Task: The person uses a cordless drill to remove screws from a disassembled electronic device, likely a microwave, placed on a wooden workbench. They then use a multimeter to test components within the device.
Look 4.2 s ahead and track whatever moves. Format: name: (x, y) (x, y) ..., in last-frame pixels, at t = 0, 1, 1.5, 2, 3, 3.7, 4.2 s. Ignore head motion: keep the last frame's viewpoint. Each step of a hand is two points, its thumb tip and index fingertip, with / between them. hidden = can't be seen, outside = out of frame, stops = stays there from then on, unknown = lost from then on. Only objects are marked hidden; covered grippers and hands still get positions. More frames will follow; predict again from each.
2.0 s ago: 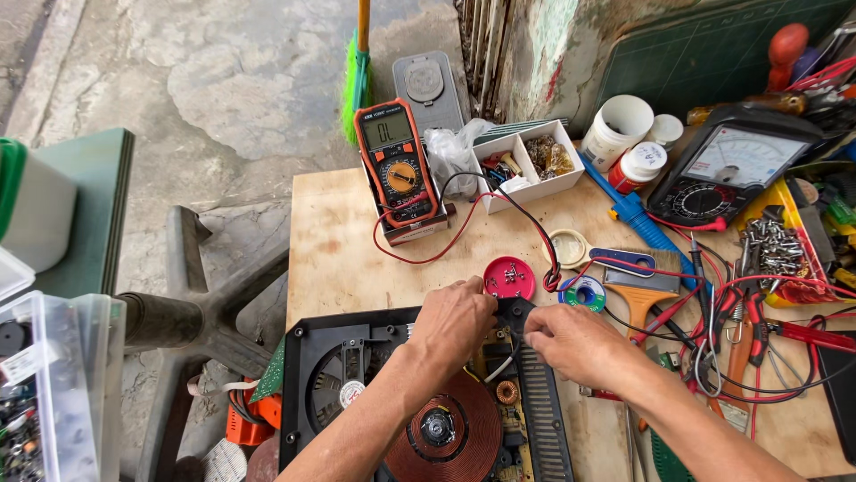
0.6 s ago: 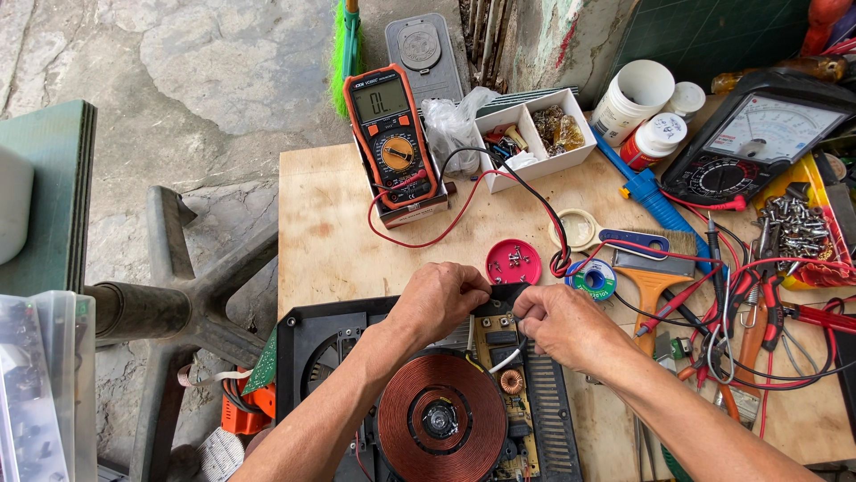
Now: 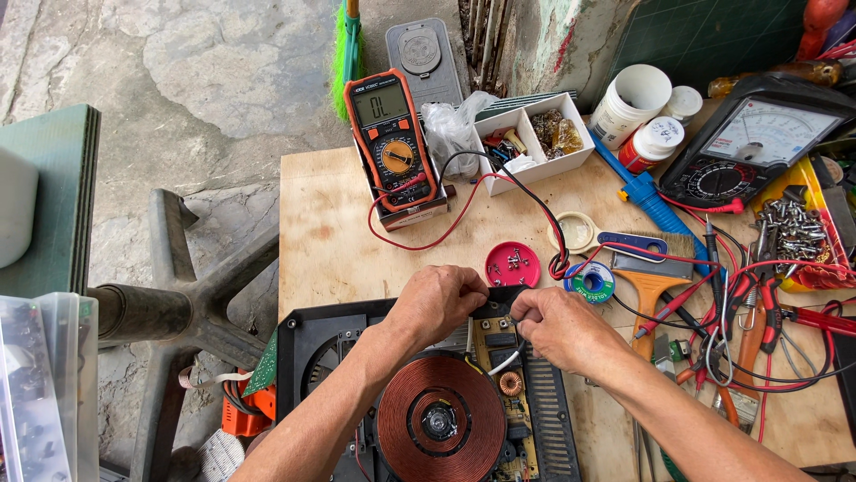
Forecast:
left hand: (481, 303)/(483, 302) (482, 304)/(488, 303) (484, 308)/(491, 310) (486, 312)/(496, 317) (484, 312)/(497, 317) (484, 311)/(501, 316) (487, 310)/(491, 311)
right hand: (526, 332)/(514, 334) (523, 334)/(512, 336) (530, 333)/(518, 329) (525, 330)/(509, 330) (509, 326)/(492, 331) (520, 323)/(502, 325) (527, 336)/(519, 337)

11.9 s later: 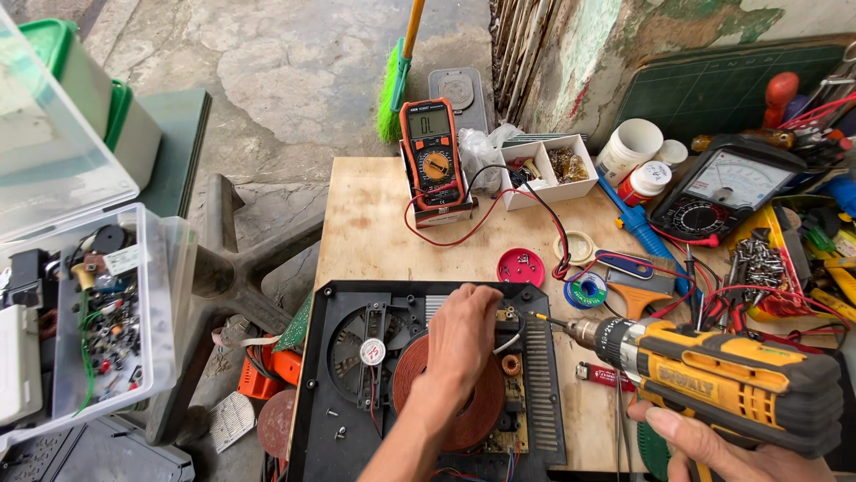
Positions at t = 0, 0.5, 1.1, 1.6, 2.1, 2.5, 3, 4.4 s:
yellow and black cordless drill: (709, 382) (689, 373) (669, 365) (662, 363) (587, 302) (589, 280) stops
left hand: (496, 314)/(498, 305) (502, 314)/(511, 315) (499, 318)/(515, 320) (499, 321)/(515, 321) (499, 322)/(509, 318) (496, 316)/(511, 319) (502, 320)/(517, 321) (502, 327)/(518, 322)

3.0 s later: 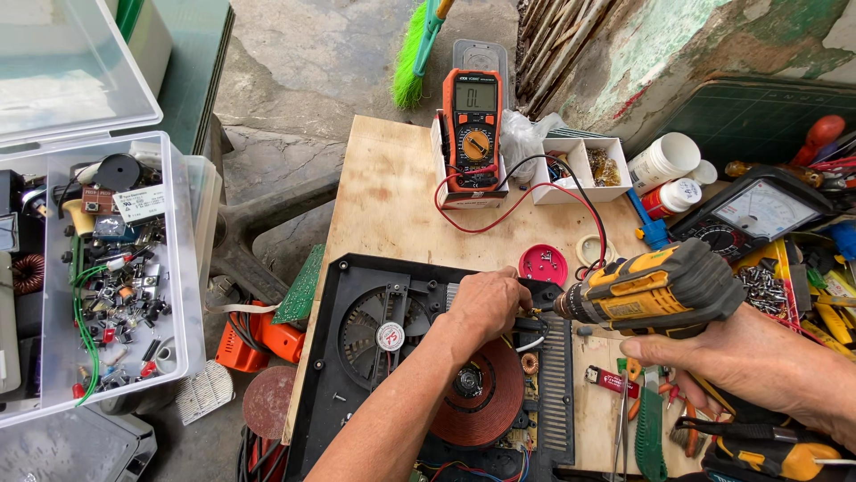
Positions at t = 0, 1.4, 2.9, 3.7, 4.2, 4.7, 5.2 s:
yellow and black cordless drill: (651, 289) (648, 290) (629, 321) (777, 285) (695, 334) stops
opened black induction cooker with copper coil: (441, 368) (441, 368) (418, 355) (435, 335) stops
left hand: (516, 313)/(531, 316) (516, 320)/(532, 317) (537, 360)/(529, 320) (546, 302)/(538, 296) (519, 270)/(519, 264) (511, 272)/(503, 272) (520, 264)/(512, 264)
right hand: (623, 349)/(614, 349) (616, 346)/(606, 342) (617, 383)/(609, 356) (721, 331)/(714, 315) (666, 396)/(657, 357) (656, 371)/(659, 317) (657, 378)/(646, 332)

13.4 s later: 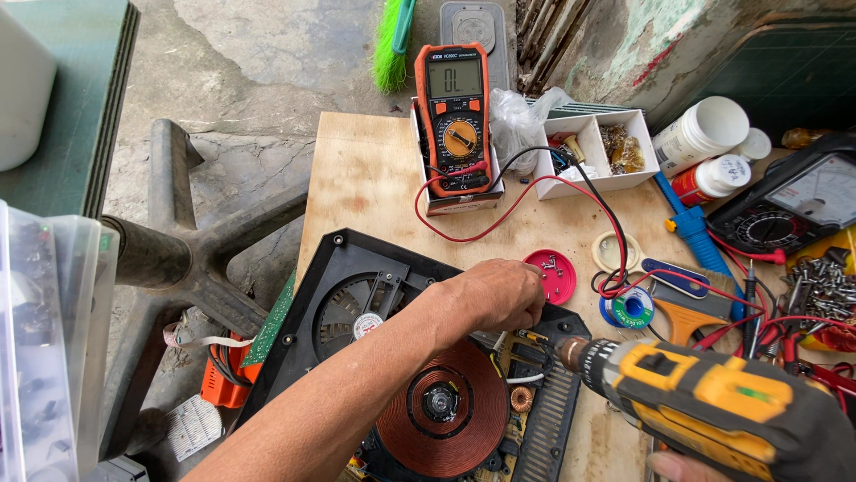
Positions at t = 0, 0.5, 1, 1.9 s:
yellow and black cordless drill: (716, 408) (686, 360) (679, 341) (676, 343)
right hand: (776, 452)/(753, 386) (638, 421)/(617, 359) (632, 411)/(605, 359) (627, 410)/(602, 360)

